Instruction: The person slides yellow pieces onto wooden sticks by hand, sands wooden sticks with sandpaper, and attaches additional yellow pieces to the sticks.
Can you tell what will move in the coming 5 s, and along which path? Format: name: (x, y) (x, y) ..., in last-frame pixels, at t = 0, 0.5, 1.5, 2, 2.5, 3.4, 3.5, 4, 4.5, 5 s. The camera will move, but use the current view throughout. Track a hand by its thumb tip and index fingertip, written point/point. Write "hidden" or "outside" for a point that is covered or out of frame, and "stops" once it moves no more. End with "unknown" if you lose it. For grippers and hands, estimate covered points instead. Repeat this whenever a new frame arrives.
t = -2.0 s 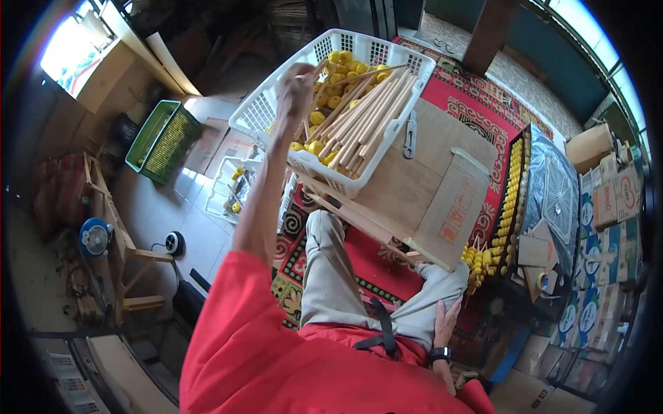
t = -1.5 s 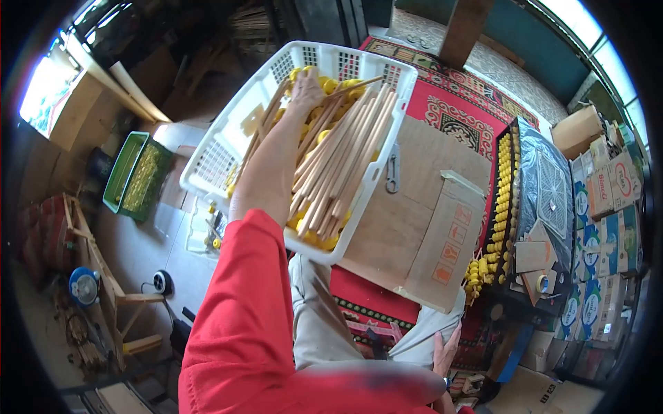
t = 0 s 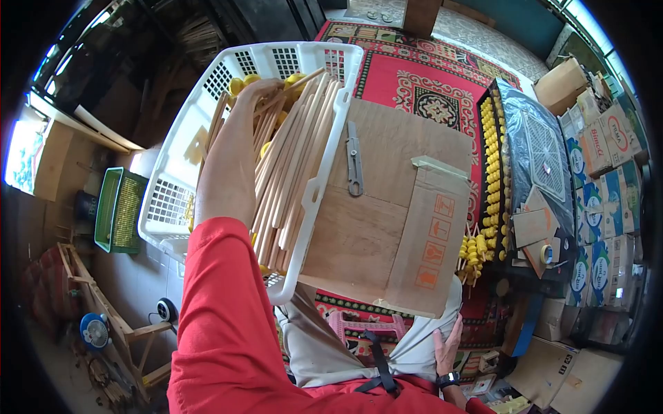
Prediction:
wooden stick: hidden hidden hidden hidden hidden hidden (255, 248) (238, 234) (360, 359) (417, 366)
handful of round yellow pieces: (255, 85) (254, 89) (193, 55) (373, 262) (344, 217) (344, 249) (349, 238) stops
thin wooden stick: (290, 88) (288, 90) (211, 74) (212, 180) (212, 180) (212, 180) (212, 180) (212, 180) hidden hidden
left hand: (282, 87)/(285, 92) (291, 85)/(281, 93) (226, 38)/(203, 43) (394, 328)/(360, 249) (364, 230)/(340, 212) (339, 270)/(320, 252) (335, 282)/(316, 266) (350, 347)/(335, 339) (367, 361)/(378, 343) (421, 373)/(429, 356)

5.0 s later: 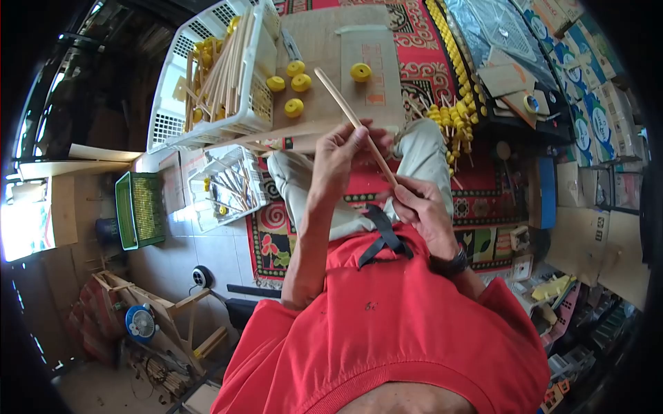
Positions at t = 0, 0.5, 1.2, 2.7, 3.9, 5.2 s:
wooden stick: (358, 126) (356, 137) (353, 111) (364, 182) (153, 298) (196, 366)
left hand: (362, 127)/(370, 120) (346, 121)/(350, 112) (372, 140)/(377, 127) (339, 205)/(339, 202) (165, 328)/(175, 325) (231, 365)/(248, 360)
right hand: (398, 187)/(384, 174) (397, 191)/(378, 168) (387, 173)/(377, 163) (367, 187)/(360, 179) (131, 256)/(132, 257) (170, 364)/(177, 365)

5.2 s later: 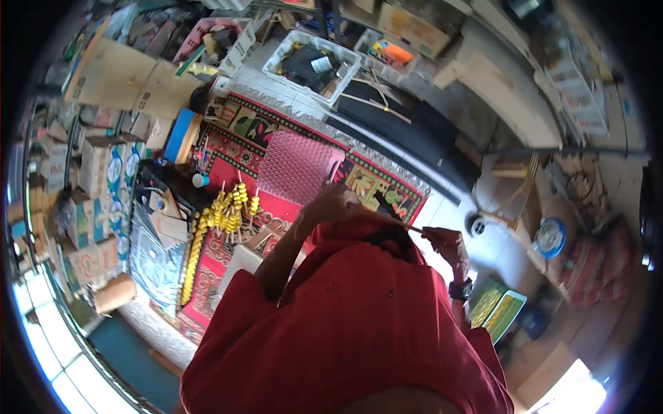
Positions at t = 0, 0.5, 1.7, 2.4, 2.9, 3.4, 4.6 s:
wooden stick: (399, 223) (314, 172) (265, 220) (370, 387) (414, 404) (429, 410) outside
brown sandpaper sheet: hidden hidden (286, 126) (382, 378) (416, 403) (430, 408) (433, 410)
left hand: (361, 212)/(348, 208) (305, 198)/(308, 206) (289, 210)/(293, 202) (398, 363)/(397, 352) (422, 388)/(419, 381) (435, 396)/(433, 388) (439, 405)/(434, 400)
right hand: (427, 236)/(424, 230) (329, 121)/(326, 116) (276, 118)/(274, 115) (379, 371)/(386, 386) (413, 399)/(425, 402) (423, 403)/(438, 408) (422, 411)/(439, 411)

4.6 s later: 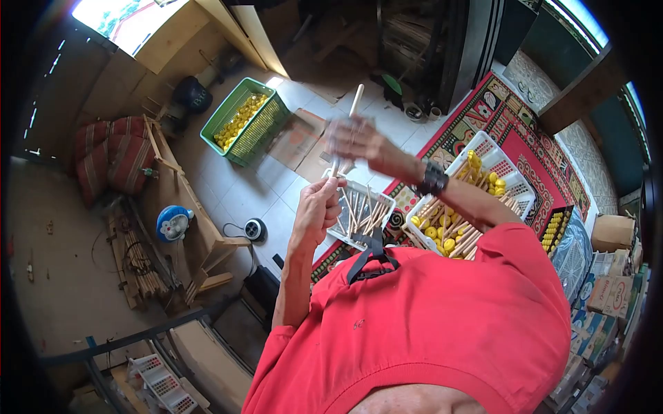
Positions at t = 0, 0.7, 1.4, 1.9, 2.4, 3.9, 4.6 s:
wooden stick: (346, 132) (352, 139) (353, 130) (354, 130) (349, 125) (323, 156) (354, 125)
brown sandpaper sheet: (342, 143) (376, 88) (363, 102) (365, 108) (360, 113) (333, 185) (338, 148)
left hand: (335, 177)/(343, 185) (332, 176)/(334, 181) (334, 170)/(328, 180) (348, 178)/(349, 192) (342, 173)/(338, 175) (299, 158)/(288, 153) (341, 178)/(350, 183)
right hand: (362, 141)/(332, 141) (372, 113)/(350, 103) (367, 125)/(346, 112) (373, 123)/(346, 119) (362, 125)/(342, 119) (339, 188)/(338, 171) (354, 142)/(349, 138)

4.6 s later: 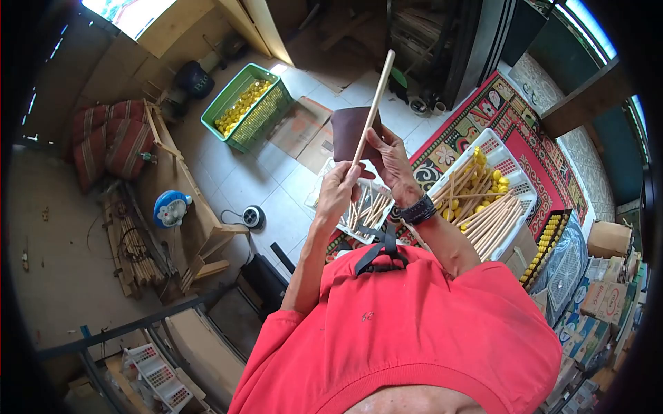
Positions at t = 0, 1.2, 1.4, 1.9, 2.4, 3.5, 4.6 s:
wooden stick: (372, 112) (363, 122) (365, 129) (357, 126) (347, 119) (414, 147) (369, 262)
brown sandpaper sheet: (354, 134) (362, 126) (375, 106) (377, 93) (370, 84) (416, 131) (399, 251)
left hand: (356, 165)/(364, 170) (344, 170)/(340, 175) (346, 173)/(341, 178) (342, 163)/(338, 169) (332, 150)/(338, 164) (393, 173)/(392, 179) (343, 279)/(342, 277)
right hand: (372, 128)/(366, 124) (368, 144)/(346, 135) (377, 127)/(360, 112) (380, 110)/(359, 102) (370, 103)/(349, 92) (413, 144)/(399, 130) (388, 264)/(380, 251)

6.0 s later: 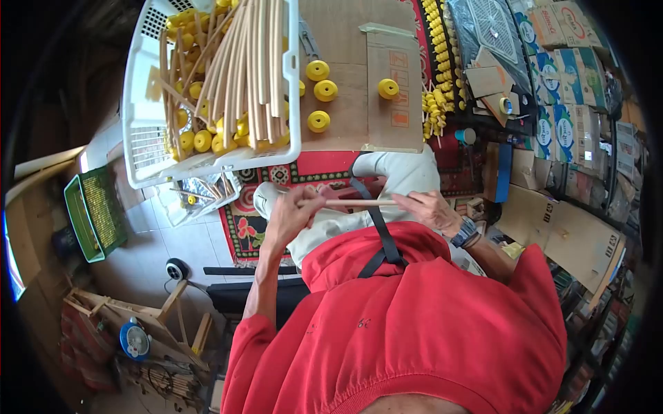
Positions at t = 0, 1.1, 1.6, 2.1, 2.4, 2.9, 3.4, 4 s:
wooden stick: (357, 203) (416, 170) (392, 180) (392, 183) (395, 188) (388, 203) (391, 198) (389, 208)
round yellow piece: (318, 121) (324, 122) (358, 179) (360, 172) (370, 170) (371, 194) (387, 191) (373, 189)
left hand: (323, 199)/(321, 205) (332, 128)/(320, 111) (342, 185)/(354, 173) (350, 179)/(354, 164) (371, 178)/(362, 161) (379, 194)/(365, 188) (382, 202)/(378, 182) (386, 189)/(363, 183)
right hand: (407, 209)/(399, 197) (430, 201)/(429, 189) (422, 210)/(422, 200) (426, 212)/(427, 206) (427, 219)/(426, 208) (422, 232)/(415, 227) (421, 229)/(414, 224) (416, 230)/(419, 221)

